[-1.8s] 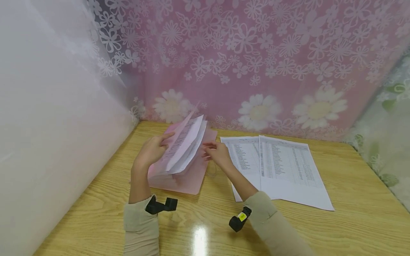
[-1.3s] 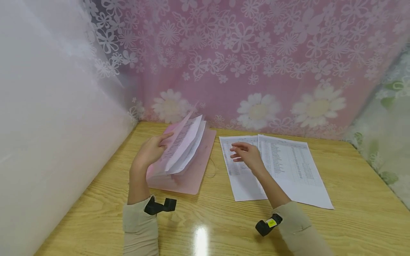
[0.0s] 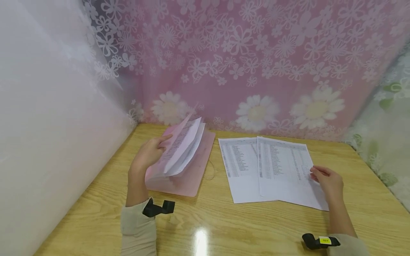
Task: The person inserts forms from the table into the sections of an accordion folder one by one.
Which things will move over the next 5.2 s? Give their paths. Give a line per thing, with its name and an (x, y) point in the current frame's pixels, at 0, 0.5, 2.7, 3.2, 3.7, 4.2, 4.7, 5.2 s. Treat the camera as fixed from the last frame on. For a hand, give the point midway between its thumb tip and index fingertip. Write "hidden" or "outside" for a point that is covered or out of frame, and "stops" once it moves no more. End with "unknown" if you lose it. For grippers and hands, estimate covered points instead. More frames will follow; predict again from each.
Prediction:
printed white paper form: (291, 171) (291, 170) hidden hidden (287, 169) (285, 163) (271, 160) (258, 158)

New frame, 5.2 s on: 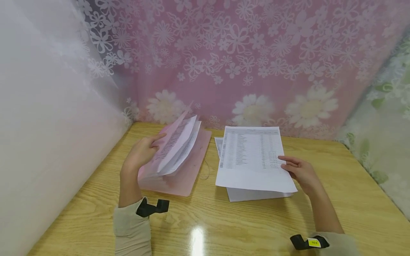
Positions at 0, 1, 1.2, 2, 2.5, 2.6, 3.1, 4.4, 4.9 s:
printed white paper form: (254, 156) (237, 157) (232, 156) (221, 152) (209, 151) (208, 150) (202, 151) (191, 156) (188, 157)
right hand: (282, 160) (267, 159) (263, 158) (249, 154) (240, 152) (239, 151) (233, 151) (210, 154) (201, 154)

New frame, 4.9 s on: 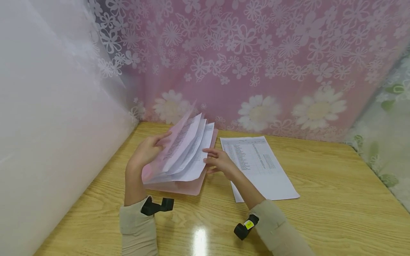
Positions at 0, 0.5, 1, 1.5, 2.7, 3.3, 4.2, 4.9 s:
printed white paper form: (257, 166) (257, 166) (257, 166) (257, 166) (257, 166) (266, 166) stops
right hand: (208, 155) (202, 156) (201, 156) (221, 151) (286, 165) (283, 169) stops

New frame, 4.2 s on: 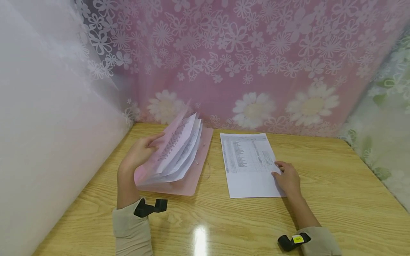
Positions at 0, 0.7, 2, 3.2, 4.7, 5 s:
printed white paper form: (251, 163) (250, 164) (239, 149) (219, 155) (202, 155) (199, 155)
right hand: (278, 168) (278, 168) (266, 157) (246, 163) (230, 159) (224, 158)

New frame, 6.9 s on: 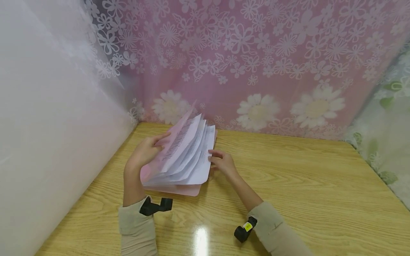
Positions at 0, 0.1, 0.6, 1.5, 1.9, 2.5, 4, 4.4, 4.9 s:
left hand: (171, 139) (171, 139) (171, 139) (172, 140) (172, 140) (174, 141) (201, 159) (210, 172) (210, 181)
right hand: (212, 155) (214, 154) (210, 157) (206, 156) (206, 153) (213, 156) (213, 178) stops

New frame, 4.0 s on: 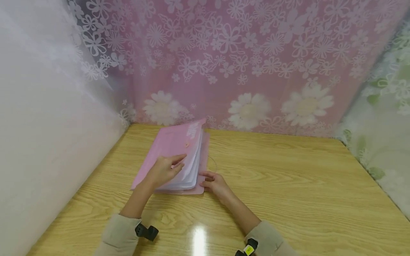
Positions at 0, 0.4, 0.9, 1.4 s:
left hand: (190, 160) (199, 172) (200, 181) unknown

